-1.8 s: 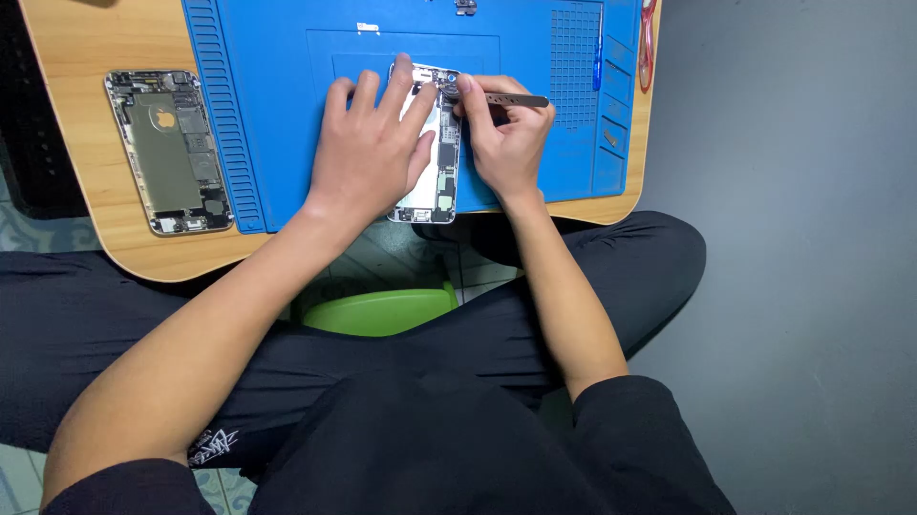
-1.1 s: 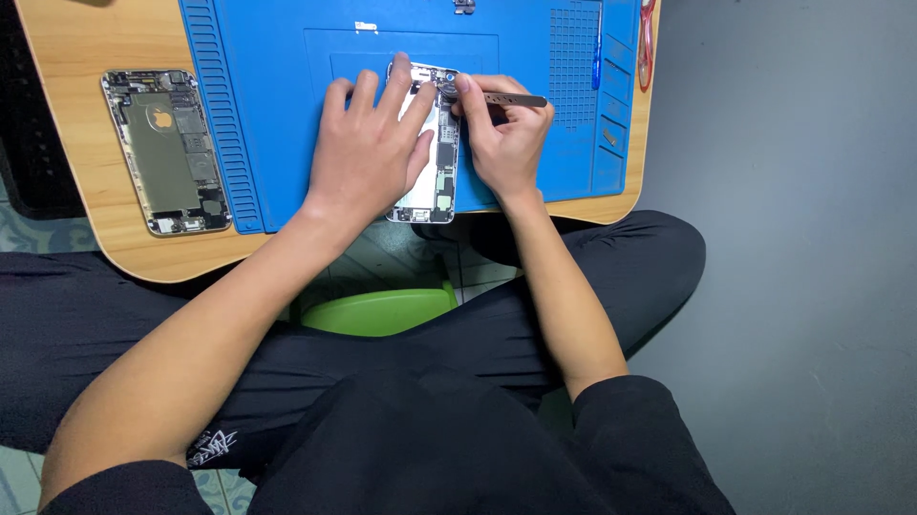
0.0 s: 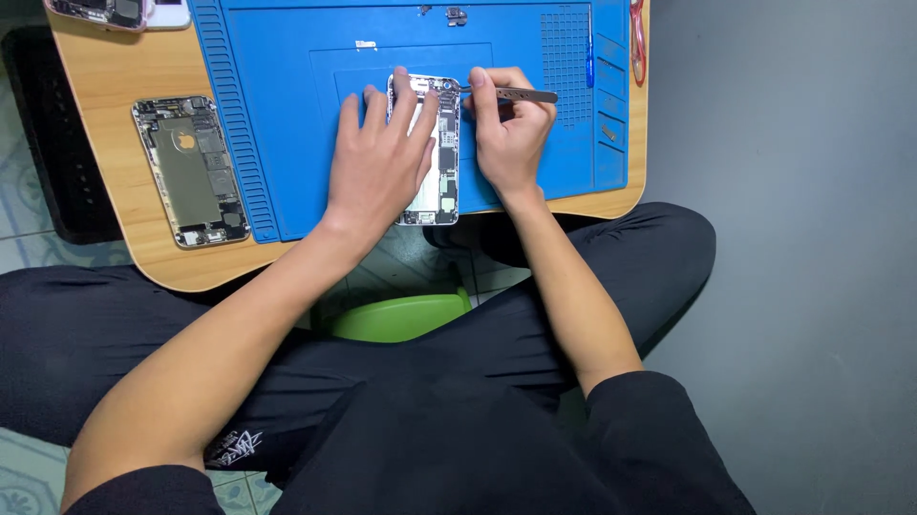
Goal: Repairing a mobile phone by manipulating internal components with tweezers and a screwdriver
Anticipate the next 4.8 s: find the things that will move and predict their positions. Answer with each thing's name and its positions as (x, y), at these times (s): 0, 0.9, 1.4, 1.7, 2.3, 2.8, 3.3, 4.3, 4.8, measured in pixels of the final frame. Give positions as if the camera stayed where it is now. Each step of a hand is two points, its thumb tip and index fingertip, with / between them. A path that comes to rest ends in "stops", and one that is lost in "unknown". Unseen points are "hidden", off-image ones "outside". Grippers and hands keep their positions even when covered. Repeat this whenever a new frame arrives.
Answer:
metal tweezers: (510, 94) (503, 92) (503, 93) (503, 89) (514, 84) (525, 69) (519, 66) (510, 72) (511, 73)
left hand: (433, 139)/(430, 91) (429, 134)/(429, 90) (435, 139)/(427, 89) (436, 137)/(426, 88) (437, 142)/(429, 96) (437, 137)/(430, 93) (425, 143)/(409, 83) (413, 145)/(403, 86) (418, 145)/(415, 89)
right hand: (478, 74)/(470, 87) (472, 73)/(466, 86) (468, 74)/(464, 84) (469, 71)/(465, 83) (482, 56)/(472, 72) (500, 51)/(502, 43) (494, 50)/(494, 40) (487, 59)/(486, 52) (487, 60)/(485, 52)

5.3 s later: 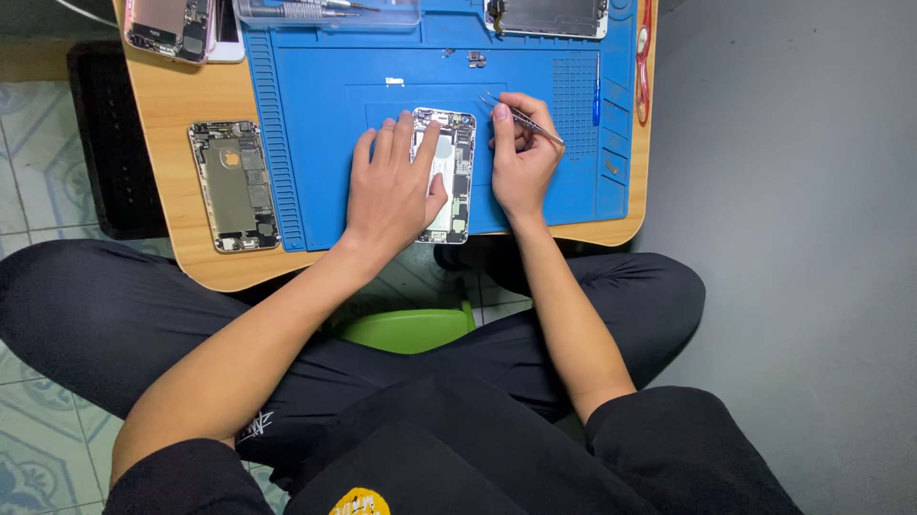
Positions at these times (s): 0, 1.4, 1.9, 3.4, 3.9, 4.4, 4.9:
metal tweezers: (526, 120) (524, 121) (522, 120) (499, 146) (500, 148) (501, 146) (505, 141)
right hand: (502, 107)/(501, 99) (504, 107)/(503, 101) (503, 106)/(502, 100) (476, 132)/(476, 131) stops

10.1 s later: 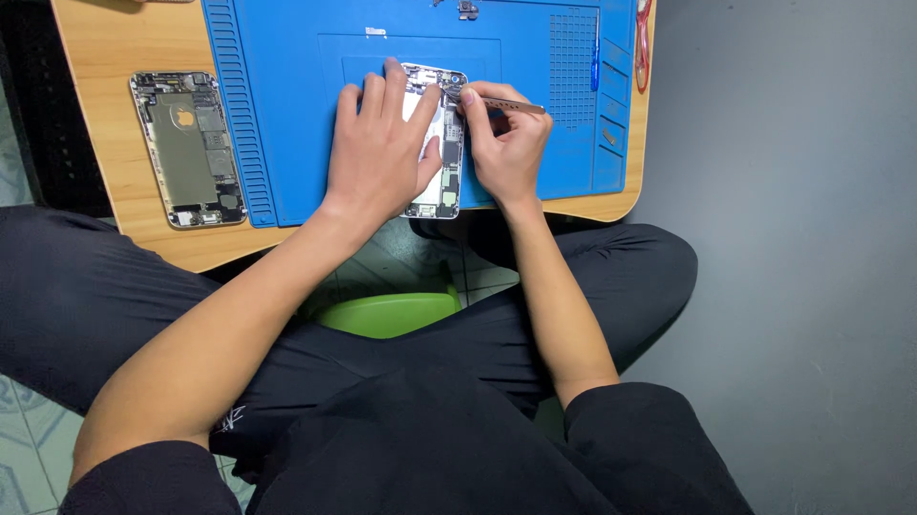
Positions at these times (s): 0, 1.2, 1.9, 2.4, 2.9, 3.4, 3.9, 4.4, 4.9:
metal tweezers: (499, 103) (517, 91) (444, 48) (426, 53) (425, 53) (429, 50) (418, 37) (461, 129) (466, 147)
small silver metal bracket: (375, 31) (375, 31) (375, 31) (375, 31) (374, 25) (377, 30) (373, 28) (412, 77) (423, 88)
left hand: (434, 136)/(430, 84) (436, 134)/(442, 79) (439, 146)/(421, 86) (419, 147)/(393, 86) (426, 153)/(393, 89) (428, 157)/(395, 81) (432, 155)/(396, 78) (387, 53)/(394, 62) (413, 84)/(423, 89)
right hand: (469, 91)/(462, 94) (490, 76)/(497, 76) (421, 46)/(419, 33) (398, 46)/(398, 37) (403, 43)/(394, 35) (404, 46)/(400, 30) (400, 36)/(395, 26) (436, 104)/(427, 92) (450, 119)/(439, 114)

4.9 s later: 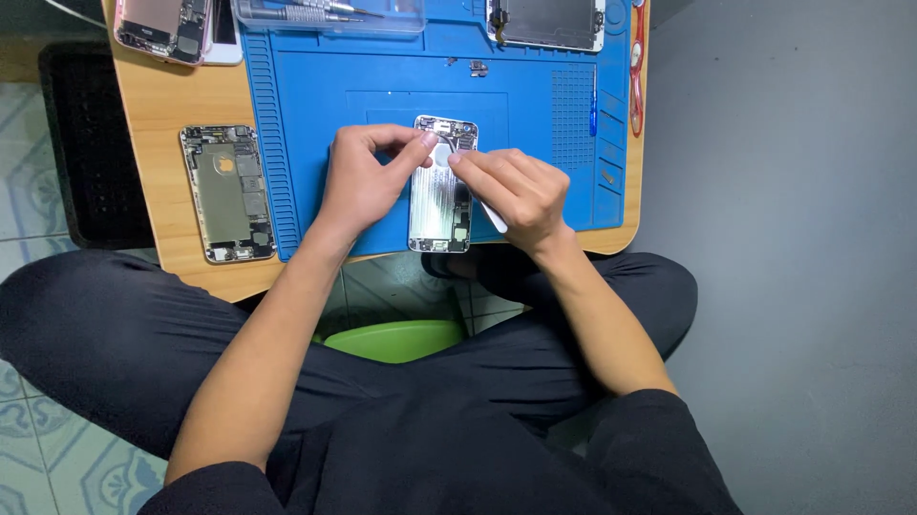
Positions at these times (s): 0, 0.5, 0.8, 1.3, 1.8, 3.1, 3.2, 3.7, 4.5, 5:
metal tweezers: (477, 193) (505, 133) (482, 145) (472, 124) (469, 125) (463, 128) (464, 126) (464, 126) (488, 118) (539, 136)
left hand: (429, 136)/(437, 140) (431, 135)/(441, 136) (434, 142)/(442, 147) (432, 157)/(419, 126) (425, 153)/(422, 147) (428, 145)/(427, 139) stops
right hand: (463, 169)/(453, 164) (490, 136)/(474, 133) (441, 147)/(447, 141) (443, 124)/(446, 126) (440, 134)/(444, 128) (443, 130)/(440, 130) (443, 130)/(440, 129) (441, 131)/(440, 129) (445, 141)/(471, 90) (535, 137)/(519, 135)

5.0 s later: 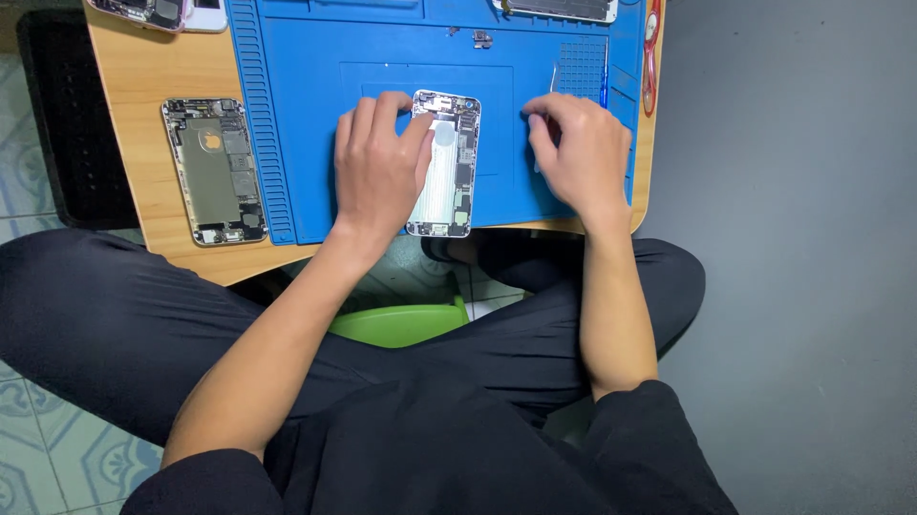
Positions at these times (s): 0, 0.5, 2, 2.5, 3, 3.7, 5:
metal tweezers: (546, 114) (537, 123) (456, 83) (462, 65) (460, 66) (461, 73) (475, 82)
left hand: (425, 129)/(426, 117) (427, 132)/(427, 119) (438, 148)/(427, 122) (437, 148)/(426, 125) (437, 149)/(426, 124) (438, 150)/(425, 126) (424, 121)/(417, 100)
right hand: (541, 115)/(525, 113) (536, 125)/(530, 113) (443, 80)/(435, 75) (451, 58)/(442, 69) (450, 60)/(440, 66) (452, 66)/(441, 72) (465, 75)/(452, 82)

